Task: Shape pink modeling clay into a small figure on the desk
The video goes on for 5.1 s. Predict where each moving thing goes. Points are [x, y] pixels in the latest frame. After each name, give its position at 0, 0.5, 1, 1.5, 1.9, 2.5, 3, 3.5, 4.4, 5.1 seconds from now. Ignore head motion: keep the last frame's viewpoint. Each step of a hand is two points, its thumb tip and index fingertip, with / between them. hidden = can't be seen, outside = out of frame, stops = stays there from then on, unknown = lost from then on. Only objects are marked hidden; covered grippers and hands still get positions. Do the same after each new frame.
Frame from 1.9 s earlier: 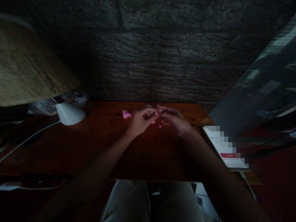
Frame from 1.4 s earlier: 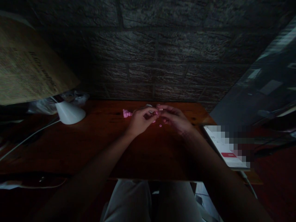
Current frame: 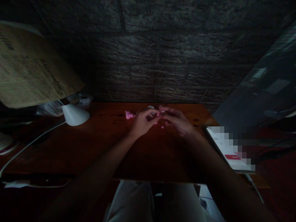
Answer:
small pink clay ball: [163, 127] [163, 127] [163, 127] [163, 127] [163, 127] [163, 127] [163, 127] [163, 127] hidden [161, 112]
right hand: [159, 115]/[158, 109] [159, 115]/[157, 109] [158, 115]/[157, 109] [159, 116]/[157, 109] [158, 116]/[157, 109] [160, 114]/[159, 108] [159, 113]/[158, 108] [159, 115]/[158, 108] [162, 128]/[162, 129] [162, 113]/[161, 112]

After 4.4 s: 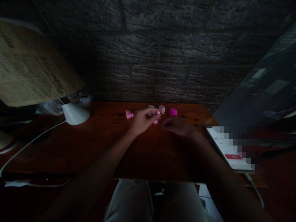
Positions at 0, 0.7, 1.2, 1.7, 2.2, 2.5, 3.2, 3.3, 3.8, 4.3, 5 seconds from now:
small pink clay ball: [159, 113] [159, 113] [159, 113] [159, 111] [159, 112] [159, 111] [162, 121] [162, 125] [160, 129] stops
small pink clay ball: hidden [162, 113] [162, 113] [162, 111] [162, 110] [162, 110] [165, 118] [165, 125] [166, 128] stops
left hand: [159, 116]/[160, 113] [160, 116]/[162, 112] [160, 116]/[162, 112] [160, 114]/[161, 110] [159, 112]/[162, 111] [159, 112]/[161, 110] [163, 121]/[164, 121] [163, 125]/[165, 126] [161, 129]/[162, 131] stops
right hand: [163, 129]/[162, 130] [163, 114]/[162, 113] [163, 113]/[162, 111] [163, 113]/[163, 111] [163, 113]/[161, 111] [163, 114]/[162, 111] [166, 120]/[164, 120] [167, 127]/[165, 127] [168, 131]/[165, 130] stops

